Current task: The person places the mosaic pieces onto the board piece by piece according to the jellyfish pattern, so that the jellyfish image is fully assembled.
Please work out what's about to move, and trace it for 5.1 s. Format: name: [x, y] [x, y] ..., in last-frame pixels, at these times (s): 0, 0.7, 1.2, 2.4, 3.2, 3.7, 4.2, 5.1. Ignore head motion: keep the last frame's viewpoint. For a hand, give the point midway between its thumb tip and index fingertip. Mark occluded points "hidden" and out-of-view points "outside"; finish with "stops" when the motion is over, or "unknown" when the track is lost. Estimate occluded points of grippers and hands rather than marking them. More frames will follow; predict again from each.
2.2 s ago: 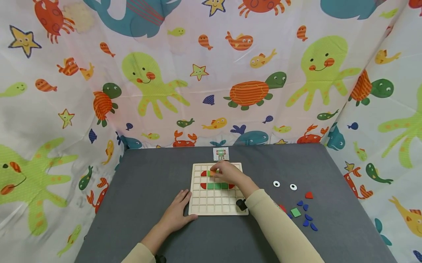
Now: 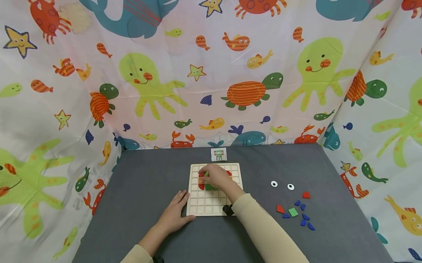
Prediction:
green square tile: [293, 212] [293, 212] [293, 212] [293, 212] [293, 212] [291, 211] [285, 203] [258, 190]
right hand: [201, 176] [212, 177] [225, 179] [279, 196] [292, 212] [290, 211] [283, 202] [257, 190]

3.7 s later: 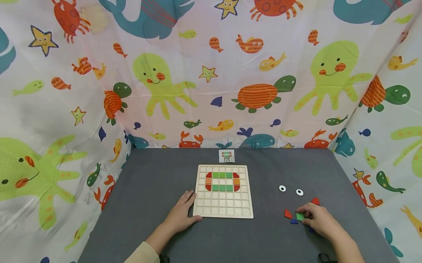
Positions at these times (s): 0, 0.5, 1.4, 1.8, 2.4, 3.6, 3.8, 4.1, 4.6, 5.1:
green square tile: [300, 216] [294, 208] [266, 194] [259, 191] [250, 190] [229, 191] [226, 192] [223, 194] stops
right hand: [299, 216] [291, 206] [266, 194] [259, 192] [250, 190] [229, 190] [226, 191] [223, 194] stops

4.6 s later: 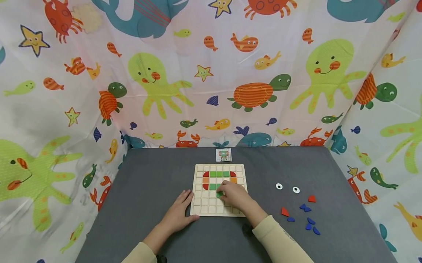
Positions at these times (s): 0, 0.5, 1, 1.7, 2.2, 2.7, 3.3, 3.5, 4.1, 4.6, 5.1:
red quarter-circle tile: [285, 212] [285, 212] [285, 212] hidden hidden hidden [286, 210] [285, 209] [282, 207] [271, 198] [257, 194]
right hand: [220, 194] [220, 194] [224, 191] [243, 192] [260, 195] [277, 206] [284, 210] [283, 210] [281, 208] [269, 198] [255, 194]

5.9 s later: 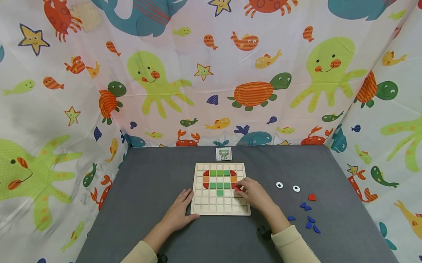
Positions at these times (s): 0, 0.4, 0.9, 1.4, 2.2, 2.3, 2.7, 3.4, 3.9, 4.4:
red quarter-circle tile: [237, 189] [231, 190] [227, 192] stops
right hand: [236, 189] [230, 191] [226, 193] [226, 193] [227, 192] [228, 193] [232, 189] [262, 187] [284, 188] [304, 191]

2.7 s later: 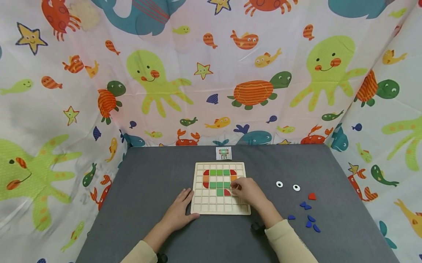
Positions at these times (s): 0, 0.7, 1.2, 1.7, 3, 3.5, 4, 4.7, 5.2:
red quarter-circle tile: [312, 197] [312, 197] hidden hidden [309, 192] [295, 181] [275, 181] [255, 181] [243, 183]
right hand: [232, 189] [262, 186] [284, 187] [304, 191] [308, 192] [295, 181] [276, 180] [255, 181] [244, 183]

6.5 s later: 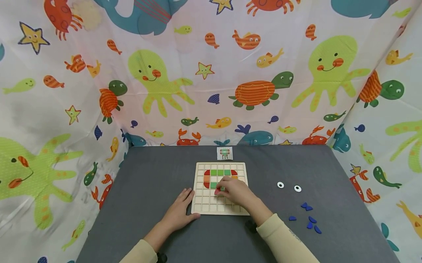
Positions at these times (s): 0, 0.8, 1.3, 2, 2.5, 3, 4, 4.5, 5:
round white eye piece: [280, 185] [280, 185] [280, 185] [280, 185] [280, 185] [280, 185] [281, 184] [279, 184] [267, 176]
right hand: [218, 192] [214, 193] [214, 193] [218, 189] [230, 185] [243, 184] [279, 182] [278, 184] [266, 175]

